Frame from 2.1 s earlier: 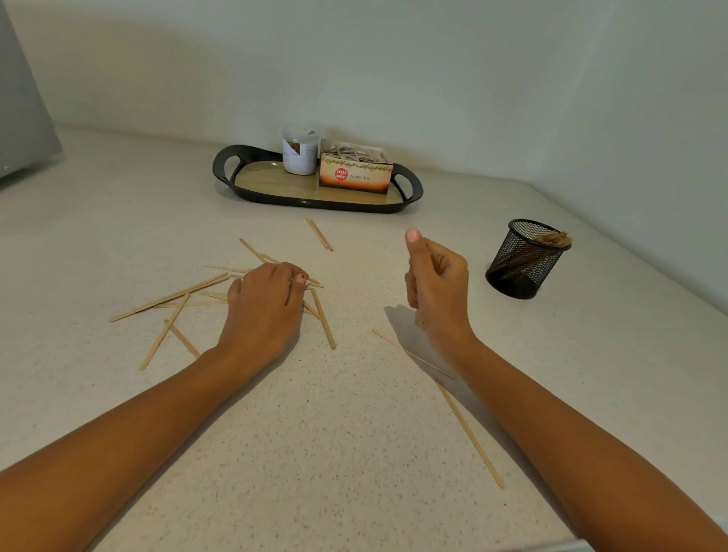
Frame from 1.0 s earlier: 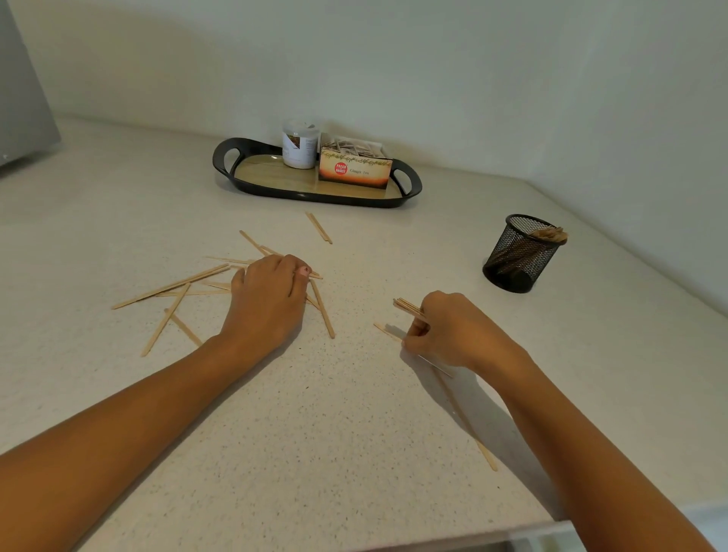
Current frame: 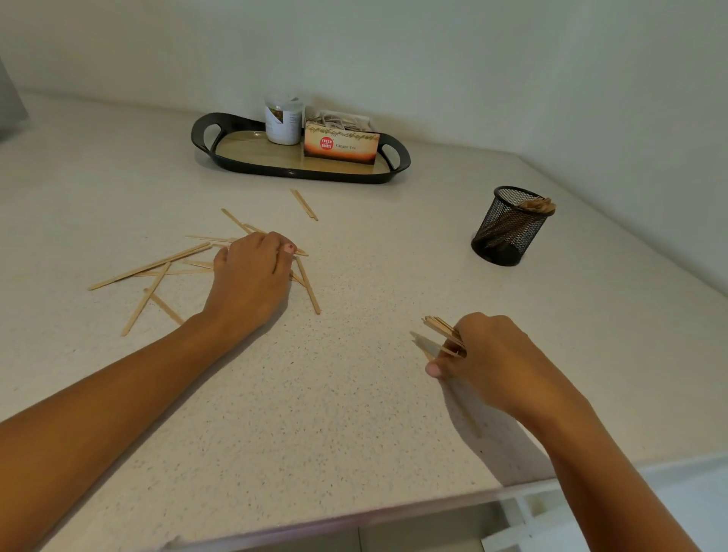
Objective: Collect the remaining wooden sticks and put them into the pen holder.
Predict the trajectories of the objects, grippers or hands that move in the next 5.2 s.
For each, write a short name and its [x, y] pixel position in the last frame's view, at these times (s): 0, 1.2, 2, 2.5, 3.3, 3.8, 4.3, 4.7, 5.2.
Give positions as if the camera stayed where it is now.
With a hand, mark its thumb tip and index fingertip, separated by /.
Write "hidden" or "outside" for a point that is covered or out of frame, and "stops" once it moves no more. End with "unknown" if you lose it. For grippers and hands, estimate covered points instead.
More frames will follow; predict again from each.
bundle of wooden sticks: [446, 331] [391, 322] [432, 244] [419, 265] [408, 256] [387, 272] [381, 264] [511, 187] [513, 209]
left hand: [284, 244]/[290, 247] [286, 248]/[291, 248] [286, 247]/[292, 250] [286, 246]/[293, 253] [382, 275]/[411, 275] [358, 272]/[350, 308] [346, 253]/[344, 290] [334, 279]/[340, 259] [333, 288]/[339, 260]
right hand: [419, 361]/[446, 360] [399, 330]/[399, 322] [422, 228]/[415, 229] [416, 246]/[406, 251] [383, 259]/[368, 240] [401, 261]/[401, 253] [421, 255]/[417, 237] [549, 186]/[536, 166] [545, 187]/[537, 181]

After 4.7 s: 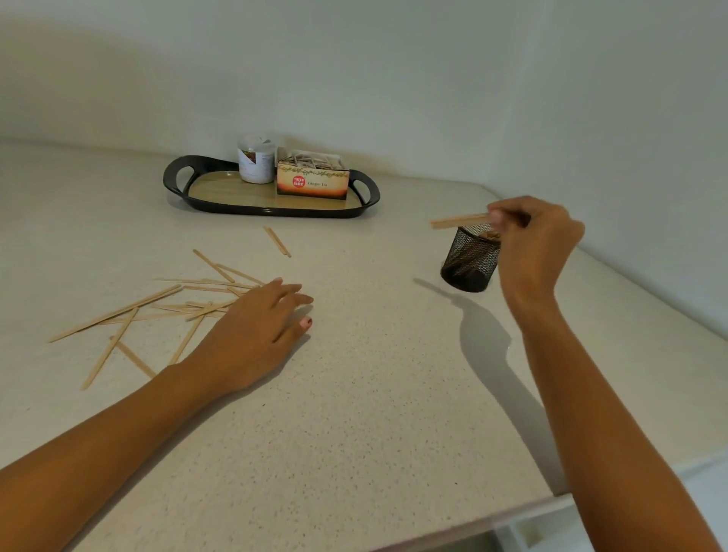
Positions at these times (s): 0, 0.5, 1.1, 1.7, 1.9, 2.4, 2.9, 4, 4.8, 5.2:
bundle of wooden sticks: [469, 221] [476, 239] hidden hidden hidden hidden hidden hidden hidden hidden
bunch of wooden sticks: [189, 307] [189, 307] [189, 307] [189, 307] [180, 299] [86, 325] [199, 321] [255, 322] [253, 318] [265, 302]
left hand: [306, 316]/[312, 295] [306, 325]/[312, 296] [320, 337]/[313, 294] [159, 266]/[156, 253] [134, 260]/[127, 251] [83, 228]/[109, 244] [136, 233]/[151, 251] [278, 332]/[280, 290] [241, 276]/[253, 292] [241, 274]/[249, 285]
right hand: [502, 219]/[489, 202] [503, 217]/[495, 212] [400, 205]/[398, 204] [247, 244]/[276, 230] [211, 248]/[232, 237] [136, 343]/[126, 305] [249, 313]/[233, 308] [293, 328]/[286, 319] [305, 317]/[296, 316] [301, 309]/[296, 300]

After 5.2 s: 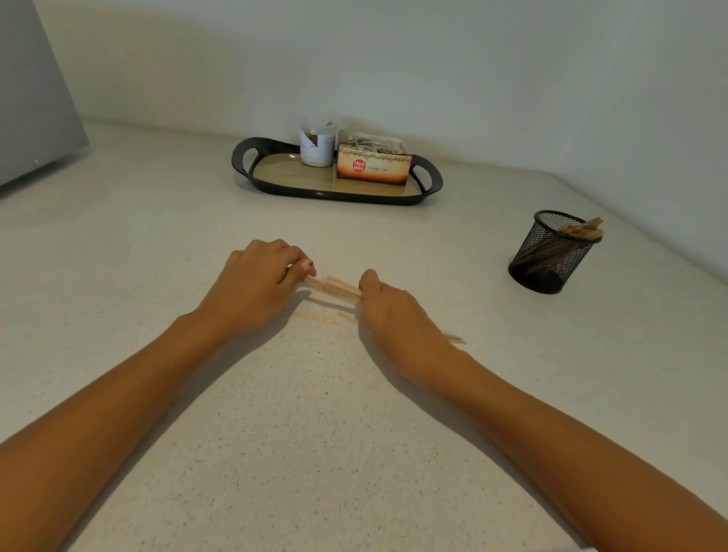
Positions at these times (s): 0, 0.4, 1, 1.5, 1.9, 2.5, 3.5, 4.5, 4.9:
bunch of wooden sticks: [342, 291] [412, 212] [424, 270] [407, 254] [419, 256] [411, 305] [478, 235] [471, 246] [476, 239]
thin wooden stick: hidden [379, 337] [379, 337] [379, 337] [379, 337] [379, 337] [379, 337] [397, 343] hidden
thin wooden stick: hidden [415, 325] [415, 325] [415, 325] [415, 325] [414, 326] [417, 341] stops
left hand: [306, 258]/[312, 270] [323, 262]/[319, 234] [331, 323]/[316, 293] [320, 300]/[312, 300] [335, 276]/[331, 268] [344, 271]/[350, 259] [380, 291]/[338, 290] [364, 305]/[367, 312] [438, 336]/[398, 314]
right hand: [362, 298]/[358, 288] [424, 221]/[396, 238] [429, 230]/[415, 227] [401, 253]/[382, 263] [384, 271]/[403, 267] [419, 335]/[428, 326] [451, 217]/[446, 248] [439, 236]/[448, 266] [451, 235]/[452, 254]

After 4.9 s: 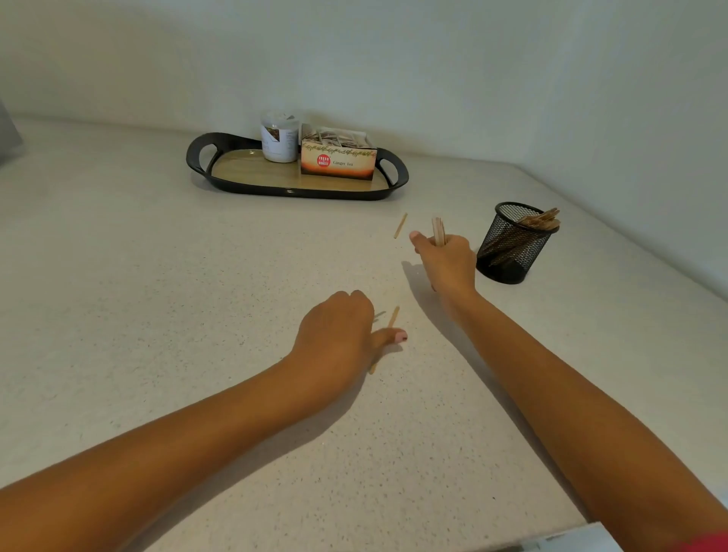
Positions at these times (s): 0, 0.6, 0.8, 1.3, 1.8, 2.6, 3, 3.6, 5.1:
bunch of wooden sticks: [439, 233] [393, 215] [395, 224] [408, 294] [410, 273] [430, 279] [385, 278] [391, 271] [398, 297]
thin wooden stick: [386, 337] [385, 324] [386, 319] [317, 343] [307, 360] [349, 287] hidden hidden hidden
thin wooden stick: [400, 225] [380, 226] [364, 247] [384, 305] [399, 268] [425, 245] hidden hidden hidden
left hand: [404, 333]/[364, 313] [366, 317]/[358, 320] [364, 314]/[354, 315] [344, 260]/[348, 262] [338, 334]/[311, 317] [345, 304]/[345, 312] [377, 279]/[361, 233] [322, 271]/[326, 253] [394, 342]/[403, 328]
right hand: [416, 230]/[417, 249] [388, 230]/[388, 230] [384, 251]/[385, 245] [402, 318]/[407, 315] [403, 278]/[407, 300] [416, 248]/[403, 277] [357, 253]/[344, 275] [366, 233]/[371, 248] [386, 241]/[386, 293]

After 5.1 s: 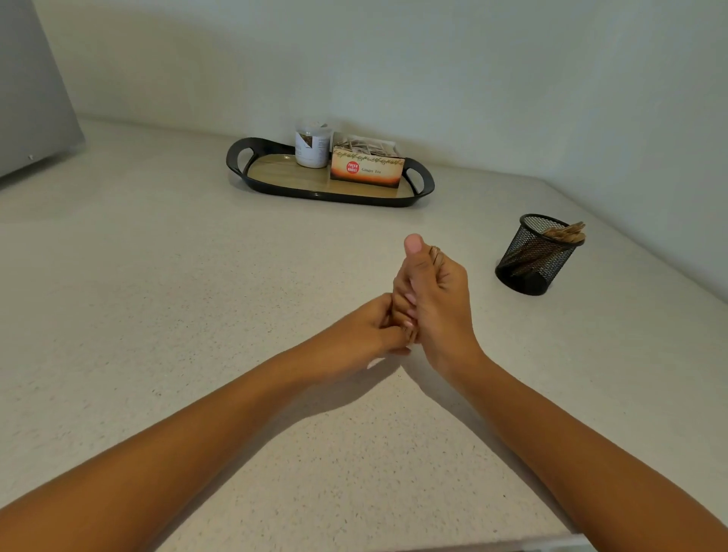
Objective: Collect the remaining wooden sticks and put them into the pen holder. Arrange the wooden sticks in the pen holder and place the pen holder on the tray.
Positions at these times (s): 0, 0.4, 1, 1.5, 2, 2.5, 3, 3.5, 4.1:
black mesh pen holder: [537, 254] [537, 254] [537, 254] [537, 254] [537, 254] [535, 254] [440, 276] [430, 268] [428, 247]
bunch of wooden sticks: [420, 296] [402, 283] [385, 274] [552, 198] [547, 234] hidden hidden hidden hidden
left hand: [413, 339]/[423, 327] [392, 295]/[399, 316] [358, 273]/[365, 299] [361, 294]/[373, 295] [360, 297]/[375, 301] [360, 296]/[375, 300] [391, 310]/[369, 256] [383, 321]/[360, 259] [351, 300]/[353, 269]
right hand: [412, 241]/[409, 291] [407, 236]/[391, 265] [413, 258]/[407, 245] [592, 191]/[571, 176] [569, 210]/[564, 201] [505, 226]/[576, 215] [440, 278]/[443, 223] [399, 281]/[433, 235] [398, 255]/[442, 220]

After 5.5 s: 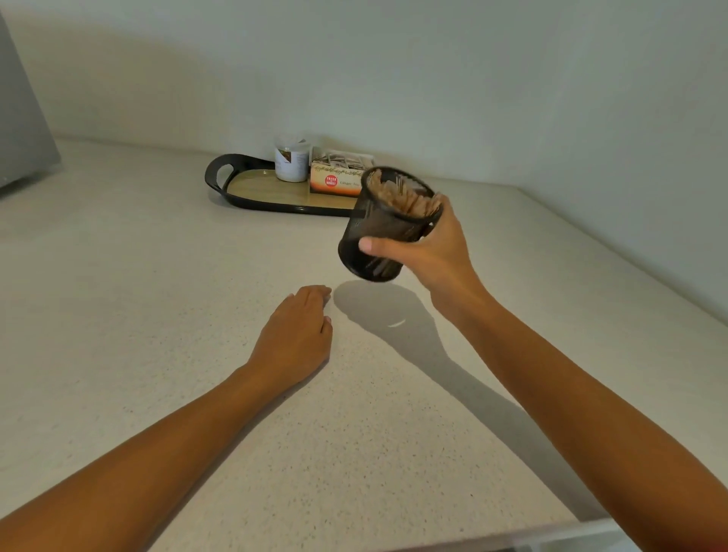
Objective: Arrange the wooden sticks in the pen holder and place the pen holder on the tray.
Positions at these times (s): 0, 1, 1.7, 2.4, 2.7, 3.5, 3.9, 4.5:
black mesh pen holder: [387, 225] [379, 279] [369, 286] [349, 297] [349, 298] [350, 300] [350, 302] [355, 296]
left hand: [327, 312]/[327, 285] [310, 309]/[310, 283] [360, 320]/[327, 272] [374, 327]/[337, 266] stops
right hand: [360, 244]/[406, 198] [357, 290]/[394, 246] [350, 301]/[381, 254] [331, 269]/[325, 252] [336, 256]/[333, 231] [306, 247]/[341, 257] [301, 284]/[330, 254] [348, 247]/[342, 240]

